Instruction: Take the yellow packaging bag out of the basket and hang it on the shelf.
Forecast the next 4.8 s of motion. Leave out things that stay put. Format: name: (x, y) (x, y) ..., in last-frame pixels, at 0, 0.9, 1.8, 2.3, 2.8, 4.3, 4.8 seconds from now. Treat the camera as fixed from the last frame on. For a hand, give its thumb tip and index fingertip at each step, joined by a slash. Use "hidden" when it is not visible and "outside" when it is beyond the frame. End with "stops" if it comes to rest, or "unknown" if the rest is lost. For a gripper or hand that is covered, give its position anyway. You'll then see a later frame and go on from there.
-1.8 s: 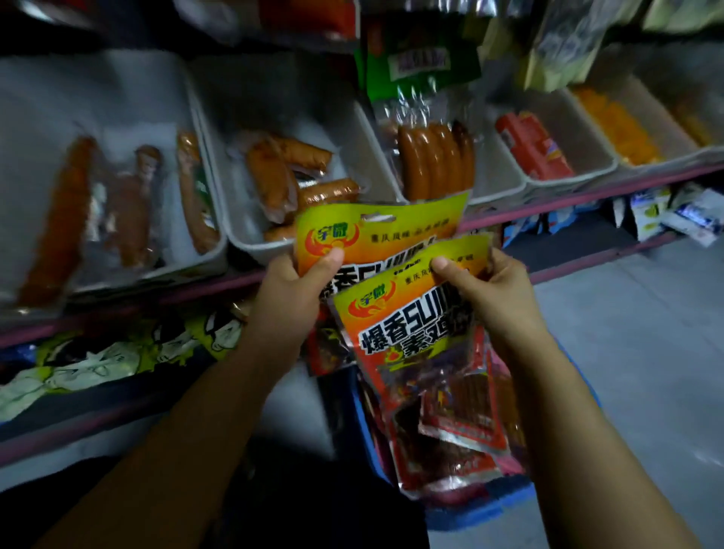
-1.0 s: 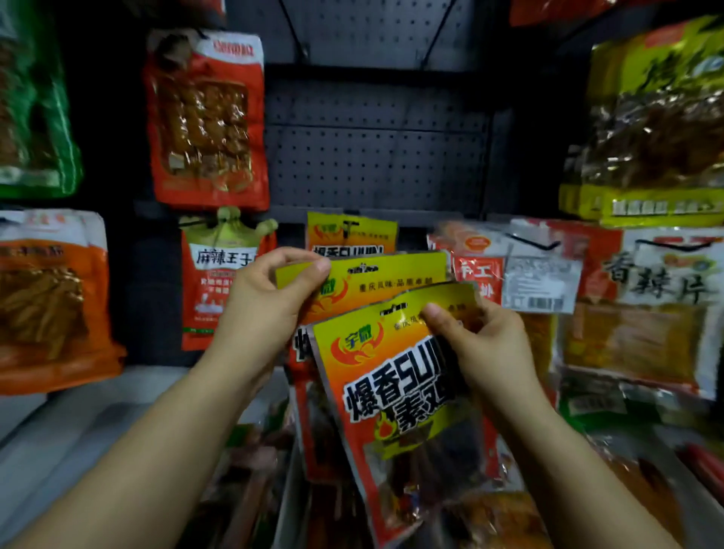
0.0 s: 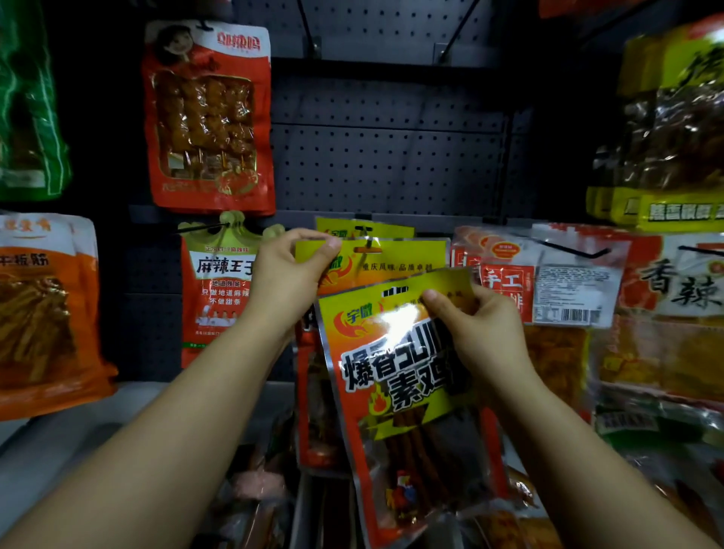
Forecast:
yellow snack bag: (362, 345) (359, 293) (358, 284) hidden hidden hidden hidden
yellow snack bag: (416, 408) (389, 333) (359, 367) (364, 343) (364, 334) (357, 296) (358, 304)
left hand: (339, 235)/(334, 238) (342, 229)/(337, 222) (342, 274)/(341, 271) (335, 232)/(334, 232) (333, 258)/(332, 254) (321, 346)/(316, 339) (435, 531)/(433, 509)
right hand: (424, 291)/(429, 300) (401, 261)/(404, 272) (413, 272)/(410, 283) (406, 211)/(411, 231) (409, 256)/(406, 271) (392, 352)/(398, 351) outside

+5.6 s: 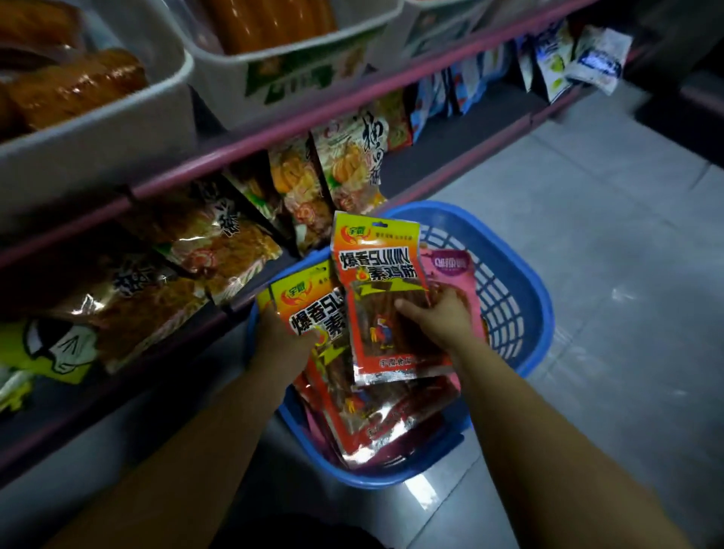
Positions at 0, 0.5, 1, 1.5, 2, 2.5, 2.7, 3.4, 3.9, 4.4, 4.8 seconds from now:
yellow snack bag: (334, 357) (327, 385) (255, 302) hidden hidden hidden hidden hidden hidden hidden hidden
yellow snack bag: (387, 297) (370, 343) (350, 336) hidden hidden hidden hidden hidden hidden hidden hidden
left hand: (320, 330)/(292, 307) (310, 305)/(311, 293) (233, 243)/(259, 237) unknown
right hand: (392, 299)/(421, 294) (397, 338)/(411, 319) (352, 229)/(355, 235) unknown

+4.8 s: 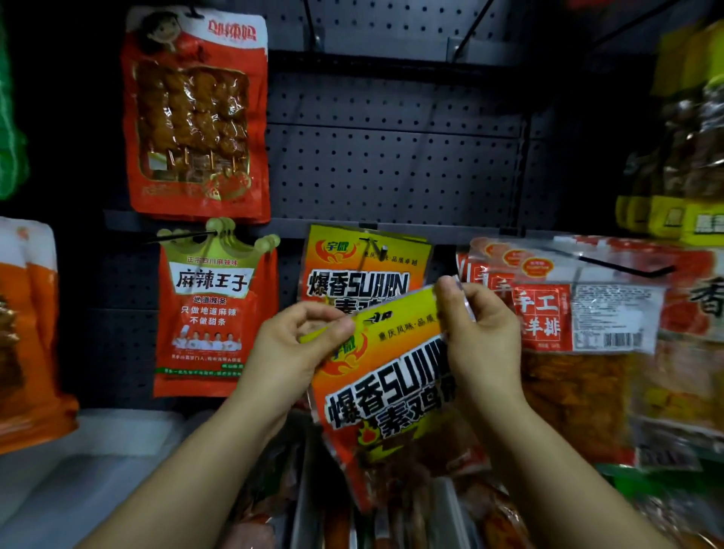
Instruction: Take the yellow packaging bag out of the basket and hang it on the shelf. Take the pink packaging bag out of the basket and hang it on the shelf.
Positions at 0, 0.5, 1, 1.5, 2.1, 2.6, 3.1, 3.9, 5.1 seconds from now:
yellow snack bag: (396, 396) (382, 423) (374, 387) (370, 335) (372, 323) (369, 319) (355, 327) stops
left hand: (351, 320)/(352, 315) (341, 243)/(334, 232) (348, 260)/(337, 239) (329, 273)/(318, 265) (324, 325)/(312, 317) (320, 381)/(321, 377) (363, 533)/(361, 520) outside outside
right hand: (443, 276)/(432, 305) (441, 243)/(447, 273) (426, 263)/(428, 280) (420, 263)/(423, 272) (403, 327)/(436, 299) (406, 376)/(419, 347) (483, 527)/(473, 511) outside outside

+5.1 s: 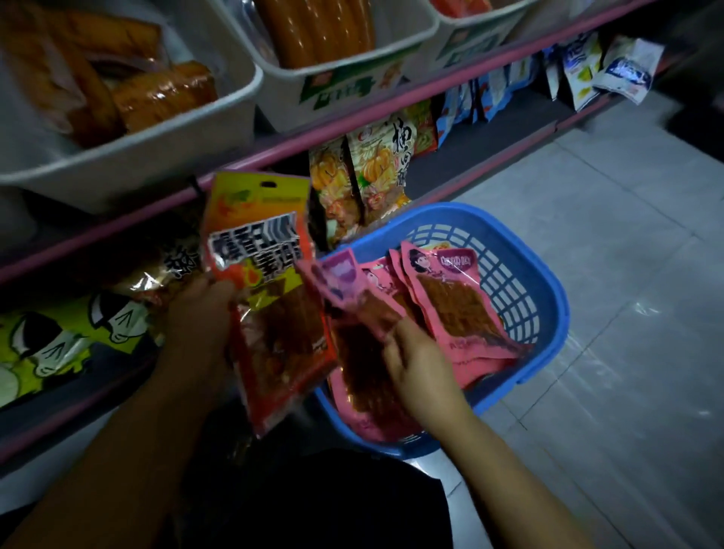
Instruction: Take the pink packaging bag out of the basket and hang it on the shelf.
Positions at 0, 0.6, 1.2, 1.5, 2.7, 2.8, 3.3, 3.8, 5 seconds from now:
yellow snack bag: (269, 294) (236, 335) (204, 305) outside hidden hidden hidden hidden hidden
pink snack bag: (362, 308) (373, 345) (360, 285) (244, 53) hidden hidden hidden hidden hidden
left hand: (249, 287)/(260, 275) (204, 310)/(217, 293) (178, 232)/(195, 243) unknown
right hand: (386, 339)/(384, 348) (333, 309)/(380, 277) (375, 203)/(383, 204) outside unknown

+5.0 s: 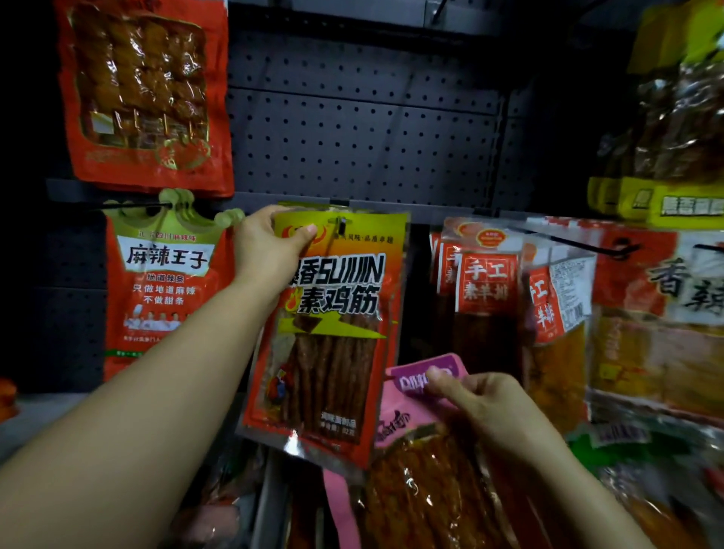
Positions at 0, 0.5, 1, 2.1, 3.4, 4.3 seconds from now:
pink snack bag: (424, 481) outside outside hidden (257, 17) outside
left hand: (313, 222)/(299, 207) (326, 390)/(319, 376) (423, 546)/(398, 488) outside (238, 4)/(238, 8) (218, 79)/(210, 59)
right hand: (426, 374)/(422, 410) (502, 505)/(488, 490) (585, 545)/(577, 424) outside (334, 29)/(330, 29) (369, 114)/(369, 115)

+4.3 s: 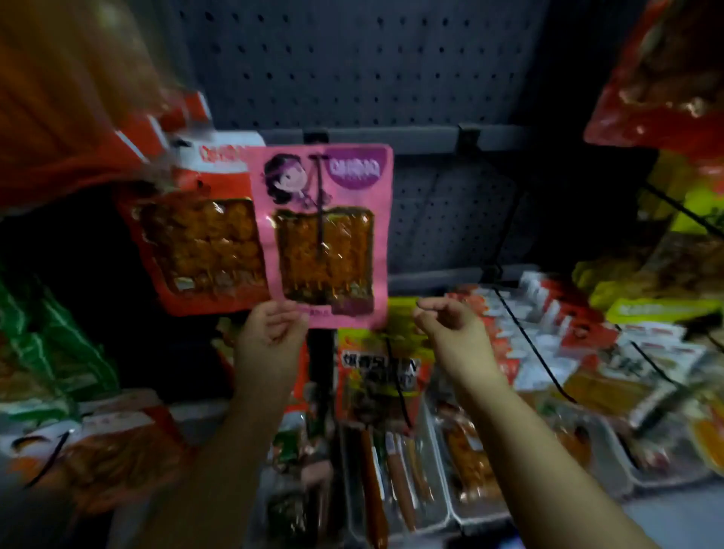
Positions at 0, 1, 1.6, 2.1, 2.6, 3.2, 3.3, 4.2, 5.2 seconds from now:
pink snack bag: hidden outside outside outside outside (423, 535) (356, 488) (314, 389) (327, 296)
pink snack bag: hidden outside outside outside outside (678, 495) (639, 464) (552, 506) (534, 479)
left hand: (306, 316)/(300, 309) outside outside outside outside (351, 479)/(344, 442) (238, 450)/(252, 411) (258, 326)/(268, 313) (287, 261)/(294, 265)
right hand: (415, 316)/(413, 308) outside outside outside outside outside (693, 478)/(723, 514) (538, 459)/(612, 492) (544, 414)/(597, 452)

